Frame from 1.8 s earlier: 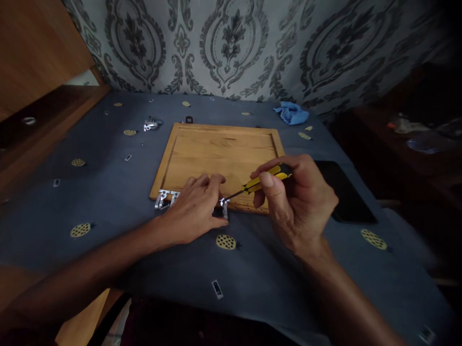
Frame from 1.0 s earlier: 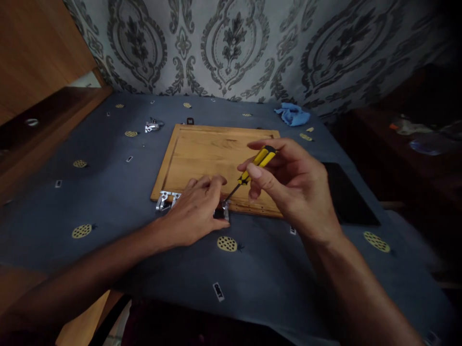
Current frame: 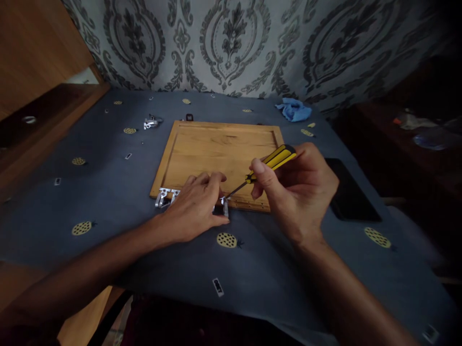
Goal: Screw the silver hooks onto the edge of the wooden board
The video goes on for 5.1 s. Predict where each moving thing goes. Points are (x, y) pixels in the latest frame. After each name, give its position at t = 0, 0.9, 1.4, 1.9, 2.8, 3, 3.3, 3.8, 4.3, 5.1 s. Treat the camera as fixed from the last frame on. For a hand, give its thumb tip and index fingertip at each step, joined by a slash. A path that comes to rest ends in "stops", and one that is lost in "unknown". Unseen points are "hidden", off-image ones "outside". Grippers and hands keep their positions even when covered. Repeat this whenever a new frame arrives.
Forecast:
yellow and black screwdriver: (261, 171) (239, 164) (243, 166) (254, 165) (251, 172) (252, 170) (251, 172) (259, 170) (252, 170) (279, 155)
right hand: (245, 165)/(273, 174) (235, 160)/(239, 153) (238, 162)/(243, 154) (249, 160)/(252, 156) (233, 178)/(246, 173) (235, 176)/(240, 163) (232, 175)/(244, 175) (238, 167)/(255, 173) (232, 177)/(242, 169) (268, 145)/(281, 151)

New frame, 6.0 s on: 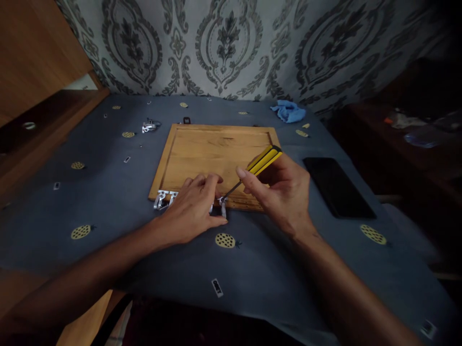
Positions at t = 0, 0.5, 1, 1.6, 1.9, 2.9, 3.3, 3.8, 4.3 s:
yellow and black screwdriver: (251, 171) (276, 161) (248, 168) (235, 160) stops
right hand: (233, 171)/(248, 172) (255, 154)/(266, 160) (247, 157)/(247, 168) (231, 216)/(223, 199) (230, 213)/(222, 197) (234, 208)/(223, 202) (234, 208)/(221, 203) (235, 208)/(223, 200) (233, 205)/(224, 199)

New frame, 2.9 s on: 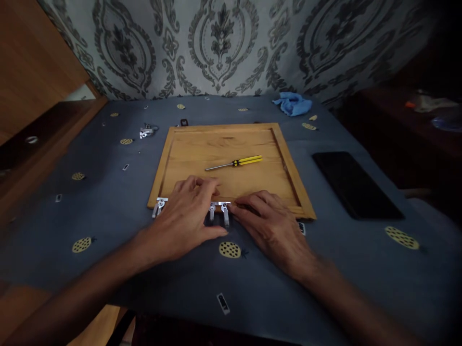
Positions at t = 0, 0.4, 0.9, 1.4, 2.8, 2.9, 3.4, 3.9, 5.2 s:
yellow and black screwdriver: (235, 162) (235, 162) (235, 162) (235, 162) (235, 162) (235, 162) (305, 156) (265, 166) (237, 171)
left hand: (223, 227)/(222, 187) (230, 229)/(230, 191) (228, 225)/(228, 191) (226, 225)/(225, 192) (224, 226)/(223, 193) (225, 226)/(224, 194) (226, 226)/(223, 194) (225, 226)/(223, 196) (226, 226)/(224, 198)
right hand: (237, 214)/(225, 208) (237, 214)/(223, 209) (237, 214)/(225, 205) (236, 211)/(225, 204) (258, 163)/(247, 151) (253, 163)/(243, 156) (323, 137)/(318, 142) (280, 173)/(273, 167) (236, 181)/(234, 162)

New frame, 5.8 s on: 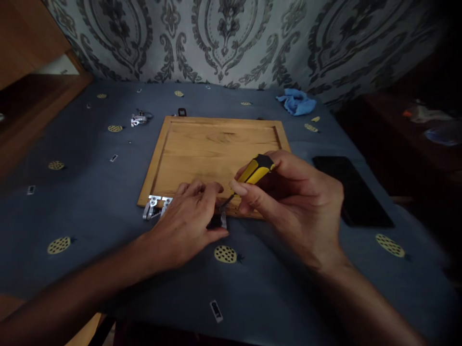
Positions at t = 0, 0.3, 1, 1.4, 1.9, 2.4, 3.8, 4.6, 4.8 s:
yellow and black screwdriver: (245, 181) (277, 183) (275, 180) (267, 185) (271, 190) (266, 191) (273, 185) (259, 191) (258, 190)
right hand: (224, 189)/(243, 186) (261, 178)/(274, 176) (265, 170)/(272, 180) (255, 183)/(265, 184) (251, 197)/(259, 191) (251, 199)/(256, 193) (255, 184)/(272, 189) (244, 198)/(255, 202) (240, 196)/(257, 197)

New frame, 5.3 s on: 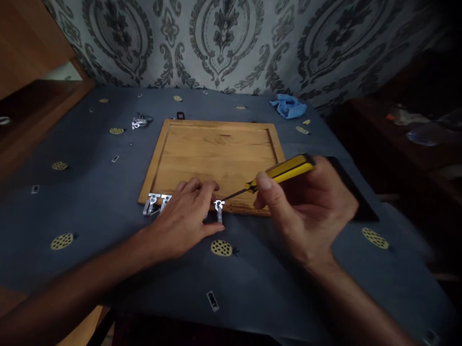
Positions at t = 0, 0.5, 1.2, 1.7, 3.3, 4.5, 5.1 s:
yellow and black screwdriver: (267, 179) (253, 184) (263, 184) (260, 184) (237, 167) (232, 163) (252, 152)
right hand: (254, 176)/(273, 184) (234, 190)/(250, 182) (246, 181)/(261, 184) (244, 183)/(257, 186) unknown

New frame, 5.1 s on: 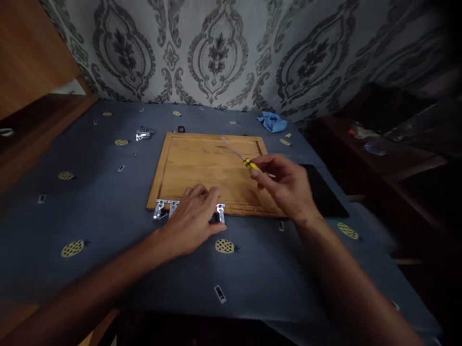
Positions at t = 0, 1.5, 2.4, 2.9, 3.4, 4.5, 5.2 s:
yellow and black screwdriver: (248, 162) (253, 192) (240, 190) (242, 189) stops
right hand: (250, 171)/(252, 166) (252, 191)/(257, 185) (233, 196)/(234, 193) (228, 192)/(238, 184) (226, 193)/(241, 194) (235, 191)/(236, 190) (238, 192)/(238, 192)

